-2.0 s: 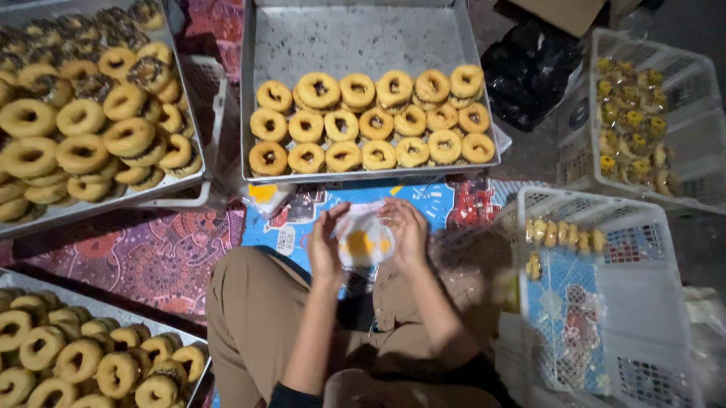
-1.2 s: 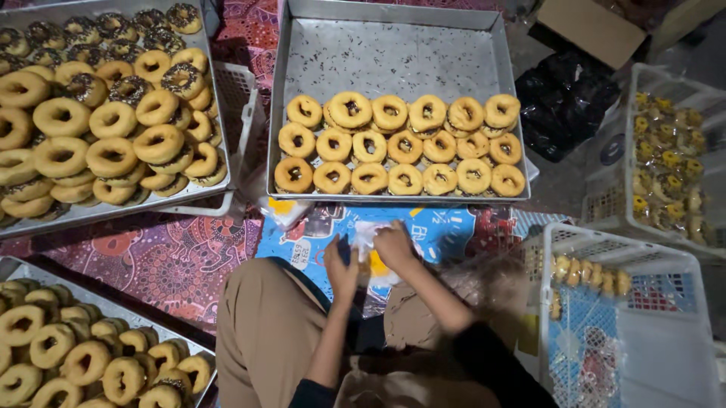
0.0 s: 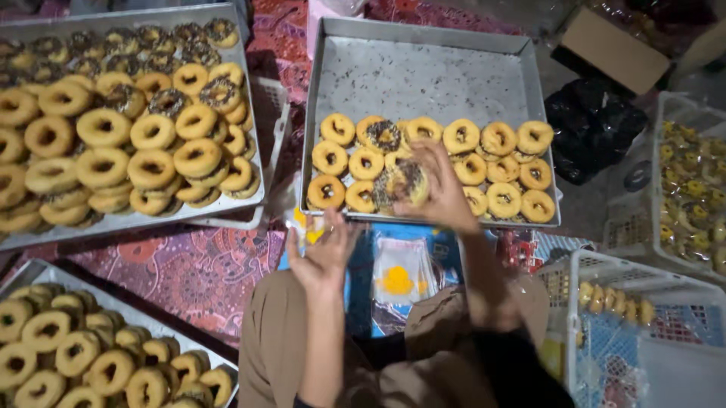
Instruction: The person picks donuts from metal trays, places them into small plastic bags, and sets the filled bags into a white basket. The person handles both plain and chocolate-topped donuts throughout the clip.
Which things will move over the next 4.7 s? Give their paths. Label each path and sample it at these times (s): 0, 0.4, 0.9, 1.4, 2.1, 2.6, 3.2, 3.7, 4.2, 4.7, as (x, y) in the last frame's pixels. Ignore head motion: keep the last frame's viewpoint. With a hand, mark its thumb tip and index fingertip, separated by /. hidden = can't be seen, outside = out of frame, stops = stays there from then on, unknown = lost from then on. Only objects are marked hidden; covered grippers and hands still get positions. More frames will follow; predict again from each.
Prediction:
chocolate sprinkle donut: (408, 184) (413, 277) (408, 296) (403, 294) (477, 358) (458, 324) (370, 300) (358, 278) (359, 270) (359, 270)
small clear bag with yellow label: (314, 230) (396, 270) (386, 290) (400, 296) (481, 366) (463, 331) (370, 303) (358, 278) (359, 270) (359, 270)
small clear bag with yellow label: hidden hidden hidden hidden hidden hidden hidden (399, 271) (432, 259) (356, 260)
left hand: (289, 229)/(306, 213) (357, 263)/(372, 240) (411, 301)/(395, 237) (383, 281)/(399, 249) (443, 337)/(435, 328) (446, 341)/(439, 333) (351, 272)/(349, 273) (340, 275)/(334, 283) (440, 287)/(446, 273) (334, 255)/(339, 252)
right hand: (389, 212)/(413, 138) (398, 296)/(455, 250) (404, 311)/(493, 269) (406, 313)/(484, 278) (472, 310)/(476, 306) (443, 342)/(444, 330) (380, 275)/(377, 270) (397, 263)/(400, 250) (426, 288)/(422, 266) (461, 149)/(439, 127)

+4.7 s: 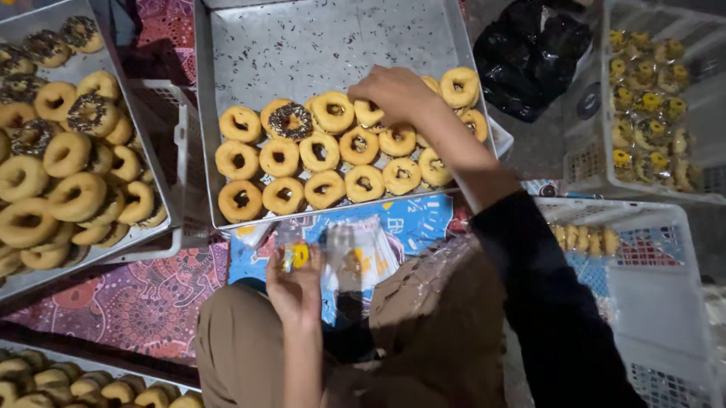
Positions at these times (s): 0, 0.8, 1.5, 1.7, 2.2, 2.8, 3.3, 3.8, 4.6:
chocolate sprinkle donut: (370, 110) (337, 283) (343, 273) (367, 290) (389, 335) (317, 354) (284, 365) (272, 340) (307, 265)
small clear bag with yellow label: (301, 256) (326, 279) (345, 275) (369, 292) (387, 344) (317, 357) (283, 367) (272, 341) (307, 265)
left hand: (275, 257)/(281, 253) (315, 259)/(317, 233) (336, 269)/(334, 252) (362, 283)/(352, 263) (391, 348)/(382, 341) (295, 299)/(297, 294) (264, 330)/(265, 328) (265, 347)/(266, 351) (375, 252)/(377, 253)
right hand: (388, 115)/(359, 95) (358, 284)/(389, 236) (403, 273)/(413, 255) (384, 292)/(404, 275) (410, 341)/(399, 330) (375, 321)/(356, 271) (366, 286)/(370, 278) (307, 325)/(307, 332) (375, 268)/(365, 249)

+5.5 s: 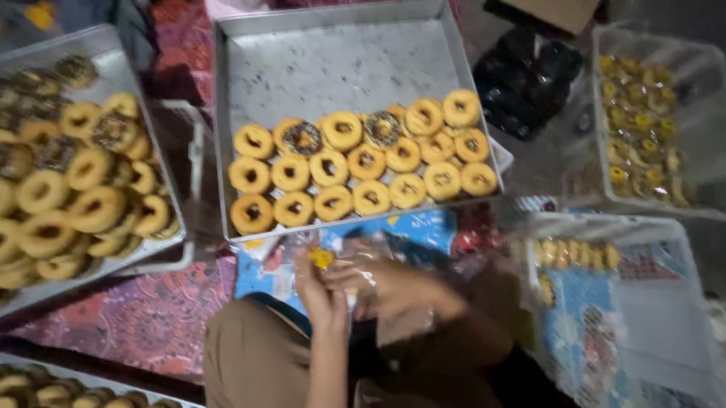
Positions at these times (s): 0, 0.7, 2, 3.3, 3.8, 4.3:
chocolate sprinkle donut: (341, 129) (346, 283) (360, 350) (339, 296) (596, 296) (589, 291)
small clear bag with yellow label: (331, 263) (294, 255) (362, 347) (339, 296) (596, 296) (589, 291)
left hand: (296, 261)/(301, 246) (274, 251)/(298, 231) (358, 346)/(355, 337) (330, 273)/(332, 277) (474, 304)/(476, 282) (378, 281)/(391, 273)
right hand: (356, 291)/(337, 267) (359, 296)/(373, 249) (410, 320)/(410, 302) (325, 289)/(342, 271) (560, 295)/(584, 289) (551, 288)/(567, 276)

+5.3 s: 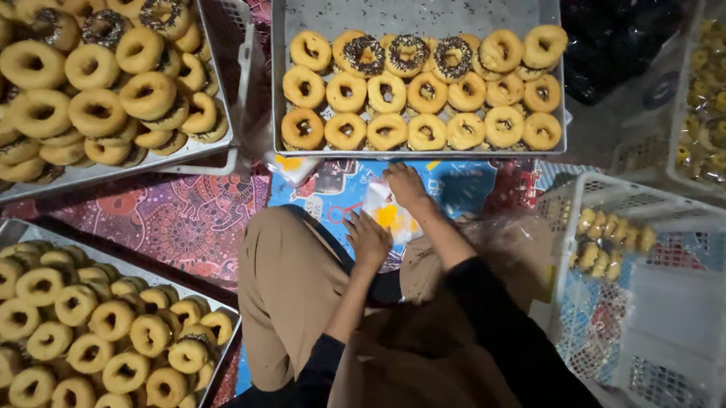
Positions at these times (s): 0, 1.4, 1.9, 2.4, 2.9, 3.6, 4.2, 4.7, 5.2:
chocolate sprinkle donut: (500, 51) (500, 51) (477, 111) (361, 193) (442, 291) (390, 267) (319, 285) (337, 257) (357, 225)
small clear bag with yellow label: (388, 206) (370, 179) (346, 171) (356, 191) (447, 290) (395, 264) (318, 285) (336, 257) (357, 225)
left hand: (392, 223)/(365, 200) (345, 166)/(354, 166) (319, 161)/(345, 144) (368, 196)/(353, 164) (435, 257)/(432, 252) (366, 282)/(374, 269) (300, 281)/(298, 287) (375, 201)/(367, 196) (372, 191)/(375, 190)
right hand: (381, 191)/(381, 179) (431, 176)/(428, 154) (477, 130)/(505, 84) (398, 233)/(402, 200) (462, 242)/(453, 234) (461, 267)/(455, 245) (346, 275)/(346, 279) (392, 213)/(390, 210) (471, 190)/(443, 169)

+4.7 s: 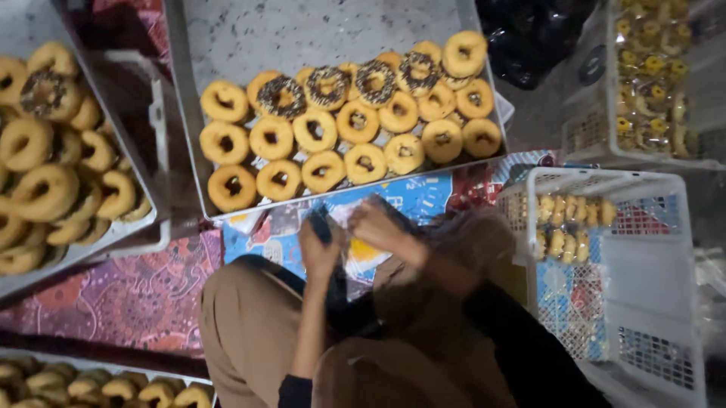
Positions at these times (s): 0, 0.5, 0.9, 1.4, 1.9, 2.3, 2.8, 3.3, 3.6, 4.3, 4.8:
chocolate sprinkle donut: (304, 298) (317, 264) (317, 264) (317, 264) (317, 264) (317, 264) hidden hidden hidden hidden hidden
chocolate sprinkle donut: (465, 53) (465, 53) (451, 52) (347, 247) (359, 332) (376, 322) (311, 298) (318, 270) stops
chocolate sprinkle donut: hidden hidden hidden (458, 66) (458, 66) (458, 66) (458, 66) (458, 66) (458, 66) (460, 65) (374, 247)
small clear bag with yellow label: (304, 298) (317, 264) (317, 264) (317, 264) (317, 264) (317, 264) hidden hidden hidden hidden hidden
small clear bag with yellow label: (361, 236) (351, 231) (325, 240) (344, 245) (359, 334) (377, 327) (310, 295) (318, 270) stops
small clear bag with yellow label: hidden hidden hidden hidden hidden hidden hidden (358, 234) (357, 236) (337, 233) (363, 242)
left hand: (336, 226)/(328, 222) (329, 220)/(333, 217) (298, 230)/(313, 223) (314, 239)/(320, 216) (321, 262)/(323, 248) (369, 324)/(357, 323) (282, 257)/(281, 255) (301, 274)/(295, 281) (328, 253)/(301, 238) (307, 225)/(315, 222) (338, 234)/(348, 218)
right hand: (357, 235)/(354, 231) (422, 208)/(389, 193) (450, 92)/(446, 54) (365, 270)/(378, 241) (363, 292)/(354, 283) (374, 311)/(373, 303) (344, 258)/(337, 245) (352, 240)/(350, 225) (351, 238)/(356, 237) (433, 100)/(472, 63) (379, 274)/(389, 239)

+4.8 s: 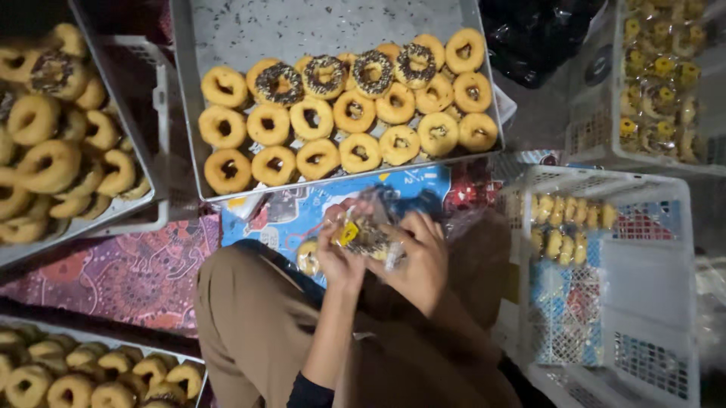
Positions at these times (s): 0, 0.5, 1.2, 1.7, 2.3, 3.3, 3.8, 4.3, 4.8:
chocolate sprinkle donut: (363, 235) (340, 252) (298, 269) (274, 278) (326, 259) (592, 249) (603, 251) (615, 253) (615, 253)
small clear bag with yellow label: (357, 232) (342, 247) (336, 295) (277, 277) (326, 258) (590, 249) (602, 251) (615, 253) (615, 253)
left hand: (333, 224)/(345, 209) (313, 244)/(285, 233) (333, 288)/(330, 279) (269, 288)/(267, 288) (325, 240)/(306, 227) (318, 257)/(325, 244) (219, 283)/(177, 271) (402, 302)/(370, 252) (342, 296)/(305, 268)
right hand: (371, 264)/(382, 230) (338, 275)/(337, 266) (376, 287)/(370, 275) (303, 269)/(305, 277) (304, 264)/(318, 246) (574, 227)/(621, 227) (552, 256)/(557, 255) (454, 292)/(458, 279) (457, 205)/(458, 196)

